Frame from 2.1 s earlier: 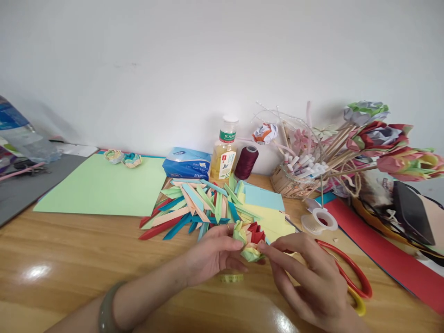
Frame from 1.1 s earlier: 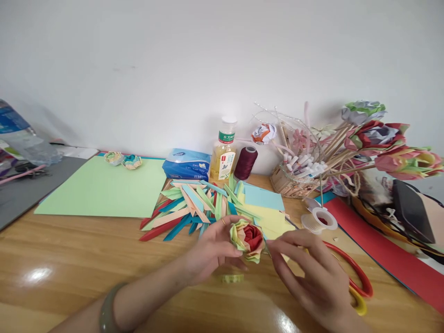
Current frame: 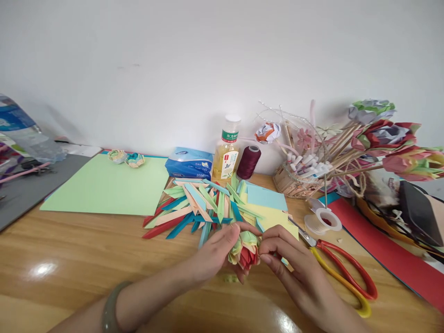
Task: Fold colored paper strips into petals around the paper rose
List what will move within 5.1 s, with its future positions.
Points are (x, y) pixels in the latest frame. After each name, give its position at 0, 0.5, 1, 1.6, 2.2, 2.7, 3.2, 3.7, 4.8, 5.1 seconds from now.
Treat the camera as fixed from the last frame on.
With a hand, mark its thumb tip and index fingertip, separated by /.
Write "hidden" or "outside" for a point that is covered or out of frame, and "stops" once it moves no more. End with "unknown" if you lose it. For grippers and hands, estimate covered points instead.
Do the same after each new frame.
green, peach and red paper rose: (245, 251) (248, 238) (256, 251) (256, 252) (258, 257) (254, 251) (255, 258) (256, 246) (247, 245) (248, 242)
left hand: (240, 221)/(257, 233) (240, 229)/(250, 215) (253, 274)/(274, 242) (254, 276)/(277, 250) (253, 277)/(278, 255) (249, 267)/(279, 258) (247, 268)/(276, 266) (258, 276)/(264, 225) (249, 242)/(253, 222) (243, 239)/(250, 219)
right hand: (264, 253)/(260, 264) (264, 249)/(262, 264) (271, 245)/(261, 252) (271, 251)/(260, 254) (264, 255)/(261, 262) (257, 254)/(254, 258) (266, 253)/(253, 259) (266, 243)/(263, 262) (257, 257)/(254, 268) (260, 253)/(252, 257)

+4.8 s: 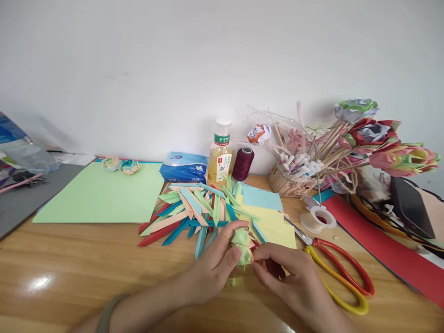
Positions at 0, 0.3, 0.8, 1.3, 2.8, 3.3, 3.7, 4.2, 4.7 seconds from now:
left hand: (243, 244)/(247, 224) (237, 242)/(244, 221) (242, 246)/(247, 221) (247, 252)/(252, 224) (239, 245)/(246, 223) (243, 244)/(248, 225) (250, 246)/(250, 224) (252, 261)/(248, 221) (252, 266)/(247, 221)
right hand: (252, 259)/(250, 270) (254, 256)/(247, 259) (253, 257)/(248, 268) (252, 259)/(243, 268) (255, 256)/(245, 259) (258, 255)/(250, 252) (270, 258)/(258, 251) (269, 250)/(264, 252) (263, 248)/(259, 255)

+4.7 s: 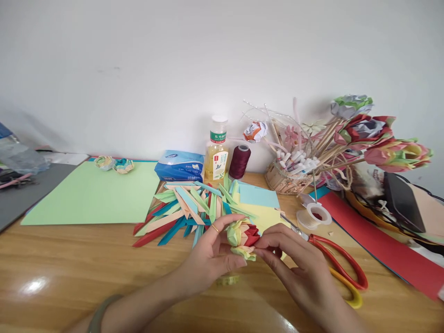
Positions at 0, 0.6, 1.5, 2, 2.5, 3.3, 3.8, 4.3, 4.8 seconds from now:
left hand: (249, 264)/(244, 219) (246, 260)/(243, 218) (250, 266)/(241, 216) (249, 266)/(241, 220) (249, 268)/(242, 220) (249, 271)/(245, 221) (247, 267)/(242, 216) (246, 270)/(245, 215) (237, 239)/(242, 216)
right hand: (259, 246)/(256, 253) (266, 250)/(255, 247) (270, 250)/(261, 251) (274, 264)/(258, 261) (257, 252)/(255, 255) (262, 253)/(255, 255) (281, 251)/(269, 257) (273, 246)/(263, 240) (269, 249)/(263, 250)

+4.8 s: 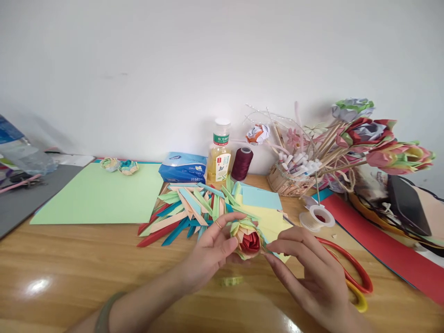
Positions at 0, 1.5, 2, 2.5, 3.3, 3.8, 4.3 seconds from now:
left hand: (240, 240)/(245, 217) (241, 247)/(250, 220) (245, 265)/(252, 226) (249, 269)/(257, 235) (240, 251)/(252, 228) (242, 250)/(251, 227) (243, 253)/(251, 229)
right hand: (272, 251)/(266, 251) (267, 248)/(265, 253) (258, 245)/(256, 255) (258, 244)/(254, 252) (249, 240)/(245, 246) (251, 244)/(246, 250) (255, 241)/(245, 246)

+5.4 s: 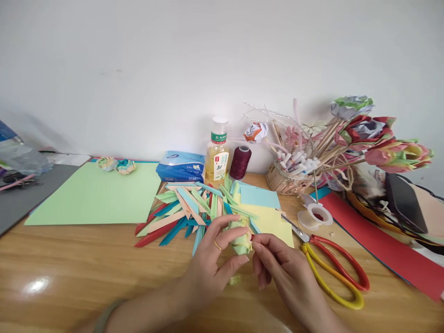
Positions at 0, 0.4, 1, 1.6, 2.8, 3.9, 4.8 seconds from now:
left hand: (243, 256)/(249, 231) (243, 256)/(251, 232) (238, 254)/(249, 226) (242, 258)/(245, 221) (241, 252)/(238, 211) stops
right hand: (252, 242)/(248, 255) (256, 248)/(248, 252) (256, 244)/(248, 245) (262, 250)/(252, 251) (256, 243)/(249, 249) (253, 243)/(251, 250) (256, 239)/(250, 247)

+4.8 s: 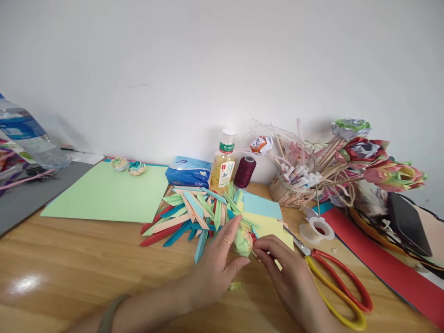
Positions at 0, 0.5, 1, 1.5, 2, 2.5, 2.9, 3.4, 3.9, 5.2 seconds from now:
left hand: (245, 256)/(240, 217) (245, 260)/(243, 218) (246, 262)/(244, 218) (245, 260)/(246, 218) (244, 258)/(247, 218) (246, 260)/(248, 220) (244, 260)/(249, 220) (244, 263)/(250, 222) (245, 262)/(249, 222) (247, 257)/(244, 217)
right hand: (258, 246)/(251, 254) (256, 250)/(253, 257) (257, 250)/(253, 257) (255, 253)/(256, 262) (256, 252)/(252, 261) (254, 254)/(255, 264) (253, 254)/(254, 264) (253, 255)/(253, 268) (252, 253)/(252, 266) (266, 243)/(261, 249)

